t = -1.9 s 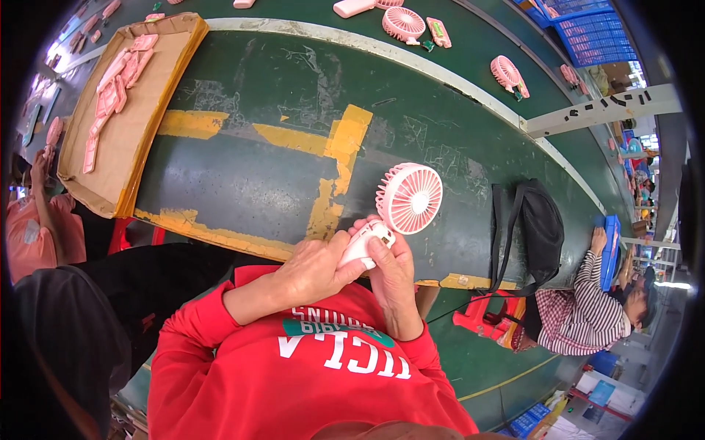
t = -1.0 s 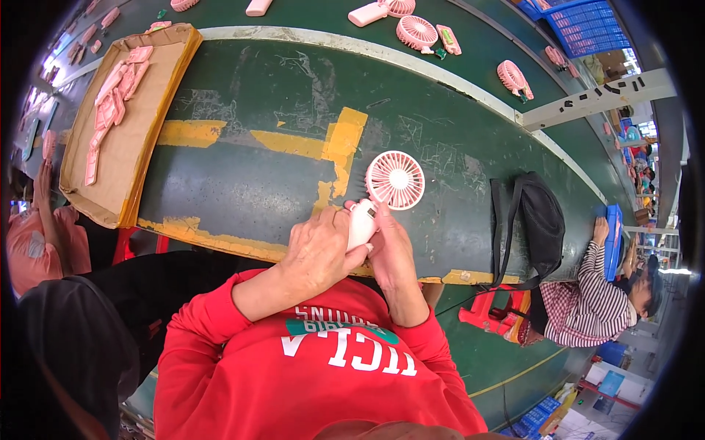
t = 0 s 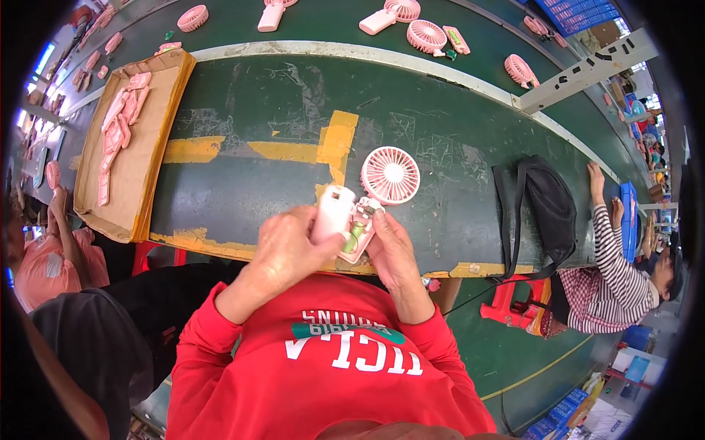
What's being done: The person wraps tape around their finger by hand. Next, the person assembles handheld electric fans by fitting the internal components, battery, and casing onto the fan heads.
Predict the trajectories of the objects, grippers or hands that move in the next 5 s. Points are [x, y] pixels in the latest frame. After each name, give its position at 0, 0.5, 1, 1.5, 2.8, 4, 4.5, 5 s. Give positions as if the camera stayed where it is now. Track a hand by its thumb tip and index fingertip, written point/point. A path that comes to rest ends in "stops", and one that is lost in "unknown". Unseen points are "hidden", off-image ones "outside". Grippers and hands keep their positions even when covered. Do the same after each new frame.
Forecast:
pink handheld fan: [379, 198] [359, 199] [354, 197] [354, 195] [355, 201] stops
pink handle cover: [333, 216] [295, 179] [295, 179] [295, 179] [295, 178] [295, 209] [298, 214] [335, 233]
left hand: [334, 238]/[317, 224] [342, 226]/[350, 213] [339, 232]/[355, 221] [348, 226]/[349, 221] [304, 200]/[300, 175] [292, 224]/[273, 205] [292, 234]/[277, 210] [324, 258]/[320, 213]
right hand: [380, 212]/[362, 201] [367, 215]/[353, 206] [353, 229]/[347, 209] [351, 231]/[346, 210] [365, 220]/[346, 213] [361, 222]/[343, 211] stops

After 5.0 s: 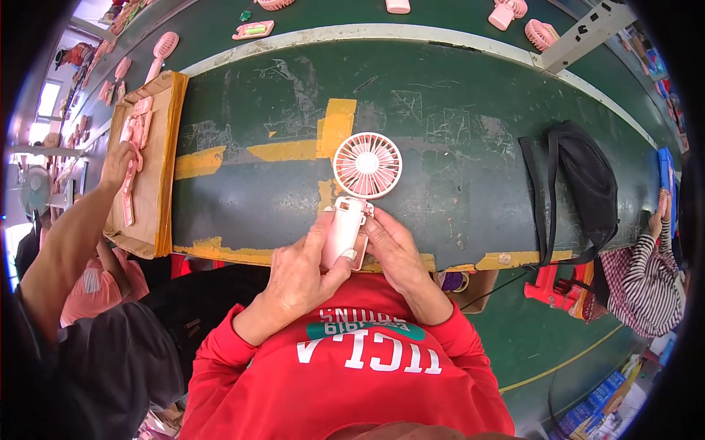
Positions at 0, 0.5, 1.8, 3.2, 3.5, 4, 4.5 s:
pink handheld fan: [361, 195] [360, 196] [356, 197] [356, 203] [357, 201] [374, 204] [395, 219]
pink handle cover: [344, 231] [348, 233] [346, 234] [349, 237] [349, 235] [360, 240] [372, 252]
left hand: [334, 257]/[325, 212] [347, 260]/[334, 216] [347, 264]/[332, 217] [346, 268]/[335, 222] [350, 267]/[337, 221] [355, 255]/[342, 235] [375, 271]/[356, 247]
right hand: [369, 218]/[353, 203] [364, 223]/[352, 205] [360, 234]/[346, 208] [363, 244]/[348, 209] [361, 243]/[350, 207] [371, 229]/[361, 208] [377, 247]/[370, 225]

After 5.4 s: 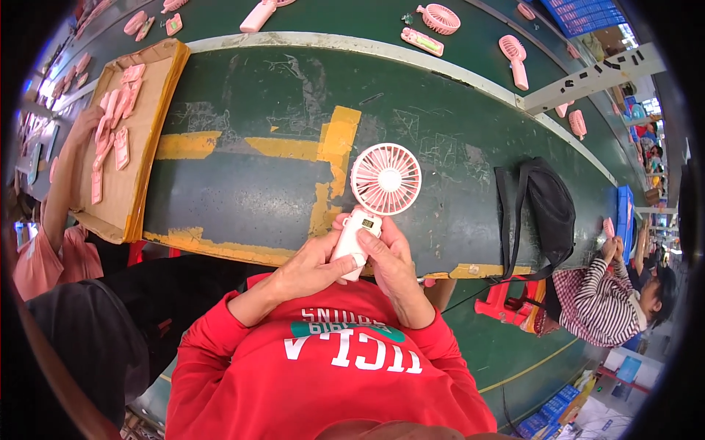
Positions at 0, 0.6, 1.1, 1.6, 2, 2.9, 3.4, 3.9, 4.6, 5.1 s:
pink handheld fan: [374, 205] [373, 202] [370, 195] [367, 176] [380, 29] [439, 1] stops
pink handle cover: [356, 242] [354, 236] [353, 230] [353, 214] [366, 58] [429, 10] stops
round pink fan head: [439, 19] [439, 19] [439, 19] [439, 19] [439, 19] [439, 19] [513, 5] [358, 95] [301, 161] [334, 189]
pink handle casing with green battery: [422, 42] [422, 42] [422, 42] [422, 42] [422, 42] [422, 42] [509, 28] [377, 210] [402, 232] [367, 247]
left hand: [355, 262]/[360, 251] [352, 252]/[357, 236] [351, 244]/[358, 232] [348, 223]/[359, 219] [363, 75]/[368, 73] [396, 45]/[390, 47] [338, 101]/[335, 111] [350, 120]/[337, 83] [305, 175]/[295, 141] [338, 188]/[336, 141]
right hand: [364, 231]/[355, 210] [361, 225]/[354, 205] [361, 218]/[354, 200] [366, 201]/[355, 185] [365, 158]/[355, 151] [479, 68]/[484, 58] [485, 56]/[492, 61] [361, 190]/[357, 178] [394, 208]/[391, 206] [361, 224]/[347, 224]

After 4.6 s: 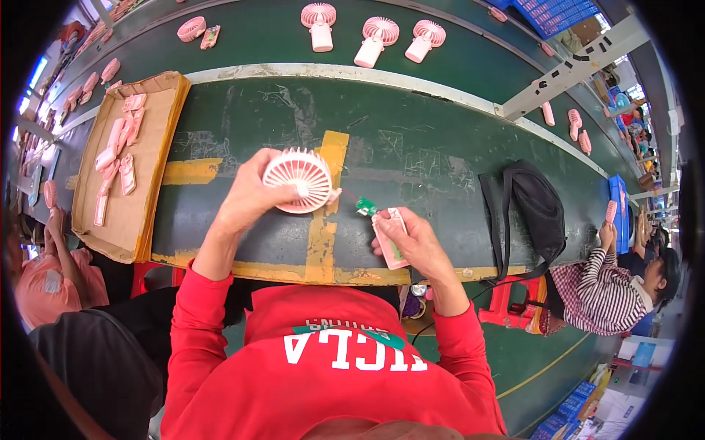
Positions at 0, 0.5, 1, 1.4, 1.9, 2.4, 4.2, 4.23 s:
round pink fan head: [297, 181] [327, 203] [331, 202] [352, 184] stops
pink handle casing with green battery: [392, 238] [363, 256] [357, 265] [363, 250] [359, 249] [357, 252] stops
left hand: [302, 194]/[291, 165] [332, 202]/[328, 161] [334, 196]/[330, 170] [344, 240]/[346, 214] [344, 236]/[347, 223] [335, 230]/[335, 223] [334, 239]/[336, 229] [334, 239]/[337, 229]
right hand: [386, 220]/[383, 219] [356, 237]/[343, 238] [345, 250]/[337, 245] [356, 231]/[347, 229] [354, 227]/[345, 226] [371, 219]/[346, 224] [362, 228]/[345, 225] [362, 228]/[345, 225]

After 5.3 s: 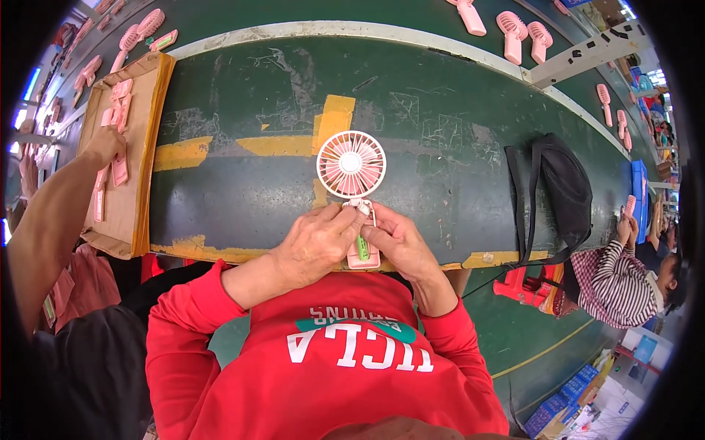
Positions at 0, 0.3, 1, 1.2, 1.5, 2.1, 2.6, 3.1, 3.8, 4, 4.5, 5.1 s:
round pink fan head: [351, 164] [350, 163] [368, 161] [369, 162] [370, 162] [377, 161] [376, 158] [379, 162] [370, 157] stops
pink handle cover: hidden hidden hidden hidden hidden [113, 122] [113, 122] [125, 114] [297, 200] [303, 164] [289, 182] [319, 217]
left hand: [346, 241]/[362, 215] [349, 241]/[364, 215] [330, 221]/[334, 203] [336, 232]/[342, 215] [339, 246]/[349, 223] [326, 212]/[339, 200] [189, 89]/[189, 73] [130, 116]/[129, 117] [318, 173]/[320, 155] [315, 185]/[308, 144] [286, 205]/[268, 181] [320, 244]/[303, 208]
right hand: [363, 228]/[350, 206] [362, 229]/[351, 205] [368, 207]/[353, 204] [370, 209]/[356, 203] [371, 209]/[356, 204] [377, 206]/[363, 200] [379, 200]/[366, 196] [383, 203]/[369, 200] [371, 202]/[355, 199] [371, 204]/[355, 199] [369, 202]/[351, 197] [364, 203]/[348, 198]

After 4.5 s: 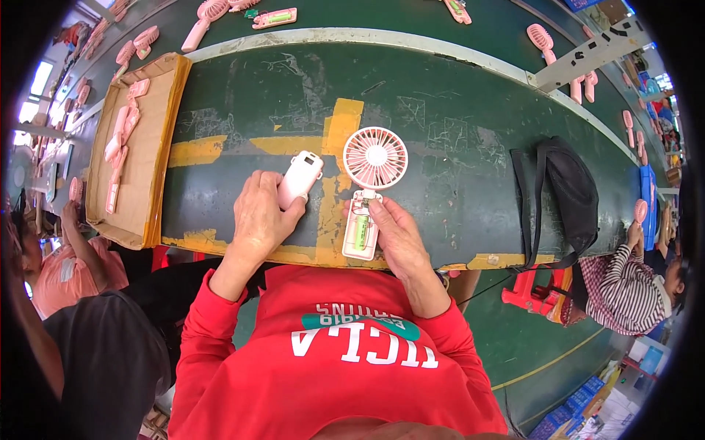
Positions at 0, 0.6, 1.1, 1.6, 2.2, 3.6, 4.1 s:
round pink fan head: [374, 157] [373, 157] [372, 159] [369, 161] [367, 162] [396, 167] [417, 180]
pink handle casing with green battery: [361, 227] [359, 228] [361, 228] [361, 230] [358, 230] [366, 232] [378, 241]
pink handle cover: [298, 180] [326, 214] [336, 223] [351, 226] [349, 227] [361, 229] [371, 239]
left hand: [296, 202]/[279, 179] [327, 240]/[311, 205] [331, 250]/[324, 209] [343, 252]/[338, 211] [353, 254]/[341, 214] [362, 244]/[355, 243] [376, 260]/[361, 232]
right hand: [375, 200]/[359, 197] [371, 202]/[355, 197] [373, 211]/[356, 196] [369, 213]/[355, 197] [368, 219]/[356, 195] [377, 221]/[366, 198] [379, 233]/[375, 207]

